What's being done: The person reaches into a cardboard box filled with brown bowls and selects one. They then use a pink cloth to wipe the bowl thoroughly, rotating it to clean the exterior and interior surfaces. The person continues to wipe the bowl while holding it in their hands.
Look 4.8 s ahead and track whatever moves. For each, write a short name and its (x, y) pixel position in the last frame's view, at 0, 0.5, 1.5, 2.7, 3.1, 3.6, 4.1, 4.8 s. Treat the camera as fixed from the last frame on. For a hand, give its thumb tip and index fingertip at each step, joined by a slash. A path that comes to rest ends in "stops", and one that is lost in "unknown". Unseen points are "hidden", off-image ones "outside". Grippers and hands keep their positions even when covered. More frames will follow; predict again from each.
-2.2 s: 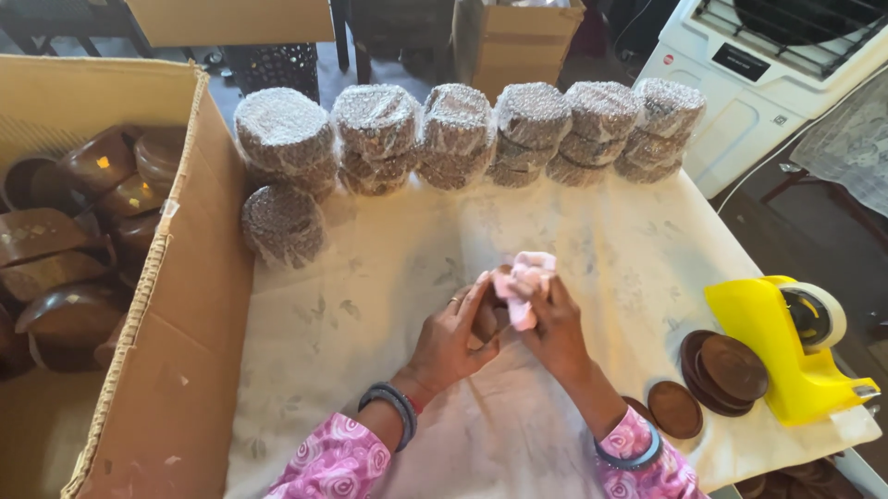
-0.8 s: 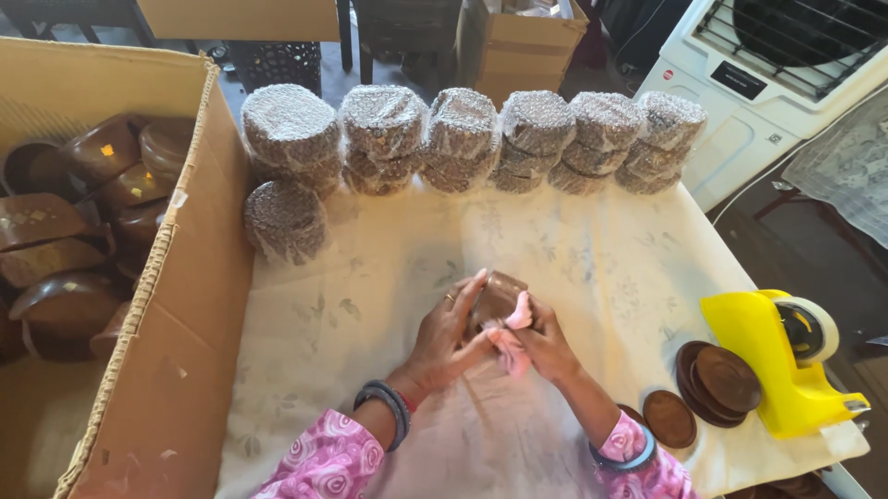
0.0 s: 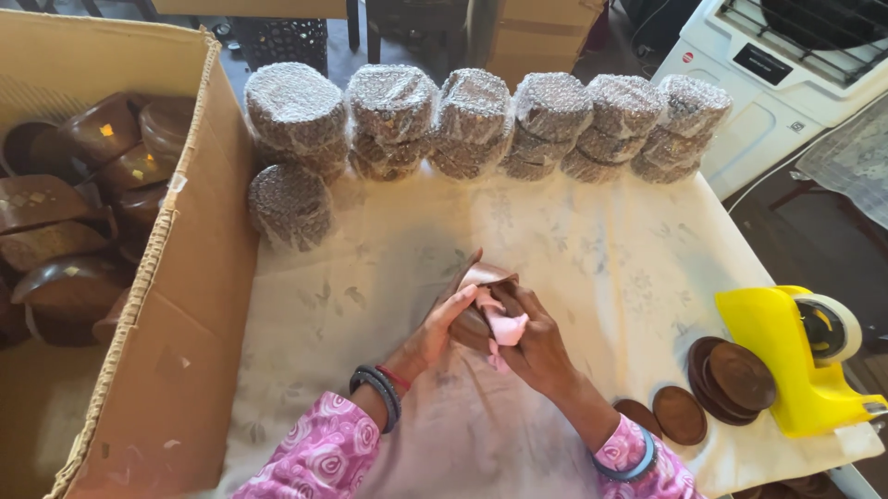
pink cloth: (502, 324) (486, 330) (501, 319) (511, 278) (512, 312) (530, 312) (493, 350) (496, 343)
left hand: (469, 286)/(497, 266) (458, 280)/(474, 256) (481, 302)/(477, 252) (480, 305)/(478, 254) (468, 286)/(479, 259) (464, 285)/(471, 255) (461, 281)/(481, 266) (479, 299)/(480, 259)
right hand: (493, 334)/(491, 296) (496, 347)/(474, 325) (487, 342)/(484, 301) (491, 337)/(488, 306) (514, 320)/(525, 274) (549, 307)/(613, 273) (490, 343)/(515, 270) (505, 328)/(498, 304)

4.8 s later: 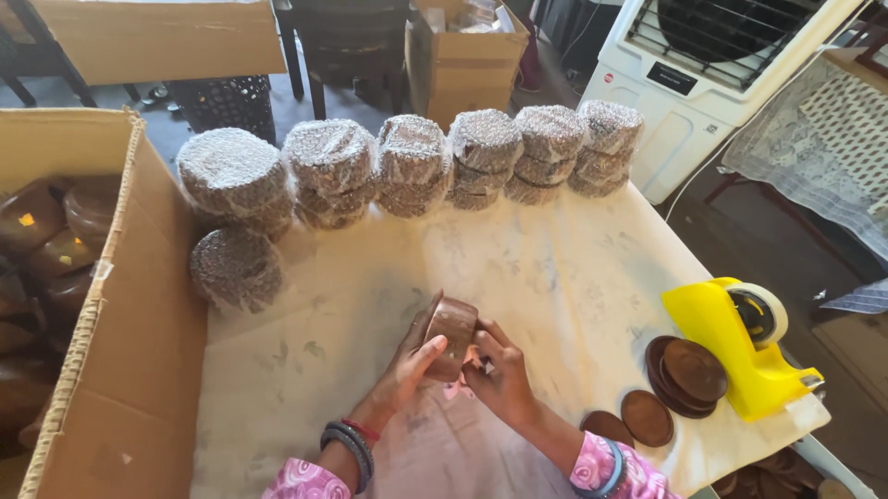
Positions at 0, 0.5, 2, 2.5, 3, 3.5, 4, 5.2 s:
pink cloth: (462, 377) (451, 388) (472, 360) (447, 373) (476, 359) (454, 380) (450, 377) (466, 372)
left hand: (441, 334)/(440, 294) (440, 334)/(444, 296) (440, 332)/(449, 302) (436, 322)/(455, 308) (440, 333)/(450, 306) (430, 337)/(462, 343) (440, 335)/(462, 307) (447, 340)/(456, 299)
right hand: (470, 360)/(460, 338) (457, 368)/(449, 349) (518, 337)/(576, 277) (451, 375)/(441, 353) (481, 354)/(477, 337) (455, 378)/(455, 350) (458, 379)/(453, 353) (465, 381)/(464, 364)

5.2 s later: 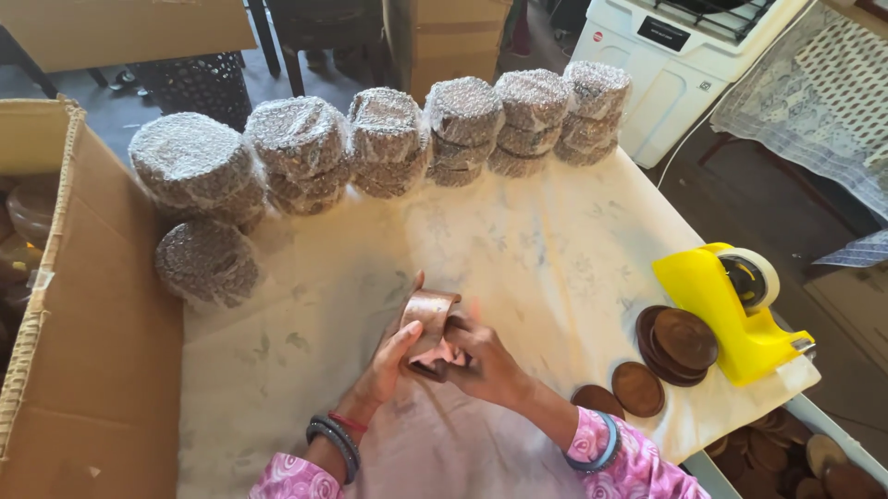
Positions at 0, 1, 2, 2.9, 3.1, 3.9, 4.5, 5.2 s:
pink cloth: (441, 352) (440, 344) (456, 330) (449, 357) (445, 353) (446, 353) (452, 354) (449, 339)
right hand: (440, 362)/(438, 345) (444, 357)/(434, 339) (445, 361)/(441, 334) (442, 350)/(434, 316) (441, 371)/(428, 322) (442, 354)/(438, 322) (434, 373)/(437, 342) (454, 360)/(441, 338)

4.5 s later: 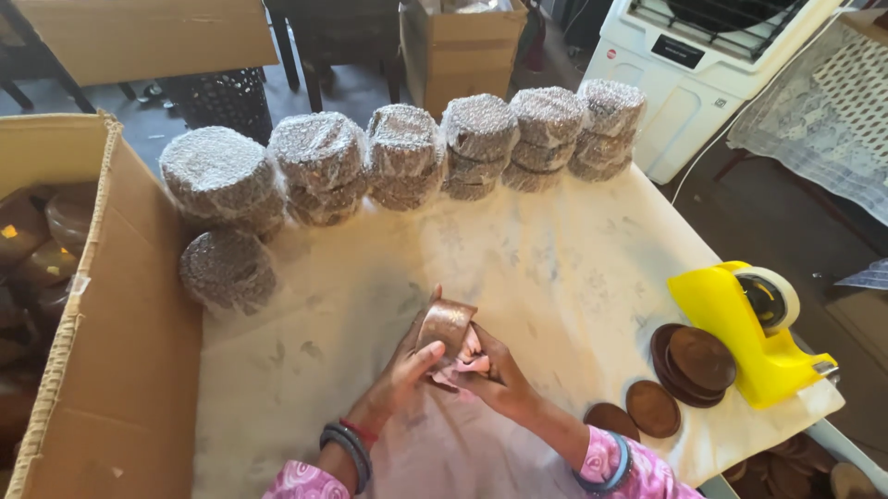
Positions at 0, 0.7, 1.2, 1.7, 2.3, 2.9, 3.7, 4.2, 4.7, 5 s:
pink cloth: (466, 362) (464, 347) (473, 356) (479, 322) (462, 331) (468, 334) (470, 357) (462, 353) (467, 378) (484, 350)
left hand: (439, 343)/(447, 294) (439, 339)/(440, 286) (427, 324)/(453, 300) (441, 343)/(453, 295) (435, 332)/(433, 283) (441, 344)/(432, 282) (434, 337)/(433, 282) (430, 330)/(440, 283) (435, 339)/(441, 288) (431, 329)/(439, 285)
right hand: (449, 380)/(452, 349) (469, 368)/(456, 345) (474, 370)/(473, 360) (477, 347)/(479, 310) (467, 353)/(463, 320) (471, 372)/(457, 333) (444, 385)/(438, 332) (462, 366)/(453, 330) (459, 386)/(444, 361) (479, 369)/(479, 339)

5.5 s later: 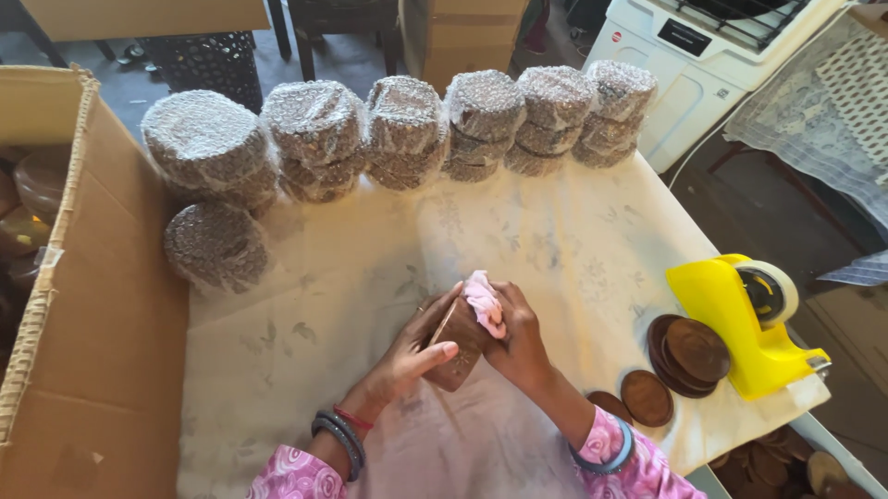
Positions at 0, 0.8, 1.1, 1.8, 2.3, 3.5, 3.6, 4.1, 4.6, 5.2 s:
brown wooden bowl: (455, 342) (461, 345) (439, 327) (431, 322) (451, 342) (447, 330) (446, 329) (451, 338) (456, 350) (433, 323)
pink cloth: (484, 302) (489, 300) (489, 306) (484, 300) (477, 303) (503, 300) (508, 297) (490, 322) (488, 326) (503, 298)
left hand: (452, 344)/(458, 284) (460, 353)/(458, 285) (433, 322)/(438, 273) (420, 307)/(428, 268) (451, 344)/(451, 280) (441, 322)/(447, 276) (434, 320)/(441, 277) (450, 344)/(451, 284) (447, 350)/(452, 287) (423, 318)/(428, 268)
right hand: (481, 326)/(479, 282) (475, 317)/(481, 294) (482, 318)/(480, 293) (480, 316)/(488, 294) (474, 334)/(470, 296) (485, 314)/(494, 288) (494, 307)/(503, 283) (477, 325)/(480, 300) (475, 334)/(483, 307) (489, 310)/(500, 282)

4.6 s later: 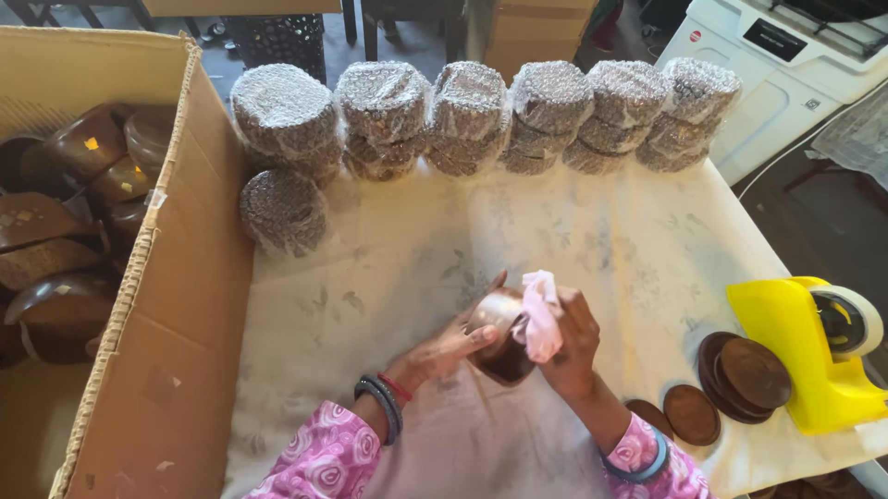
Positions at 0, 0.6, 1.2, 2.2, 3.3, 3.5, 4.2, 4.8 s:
brown wooden bowl: (501, 335) (482, 307) (496, 318) (495, 318) (496, 314) (484, 313) stops
pink cloth: (538, 315) (554, 290) (496, 365) (541, 299) (545, 294) (516, 309) (541, 291) (543, 297)
left hand: (495, 333)/(501, 275) (474, 300)/(481, 254) (504, 338)/(492, 260) (497, 337)/(493, 263) (491, 304)/(513, 280) (487, 306)/(501, 277) (484, 311)/(484, 260) (486, 314)/(510, 302)
right hand: (523, 321)/(536, 296) (538, 300)/(553, 274) (503, 360)/(491, 342) (532, 308)/(529, 289) (535, 304)/(537, 277) (513, 328)/(513, 293) (527, 297)/(530, 279) (533, 305)/(536, 286)

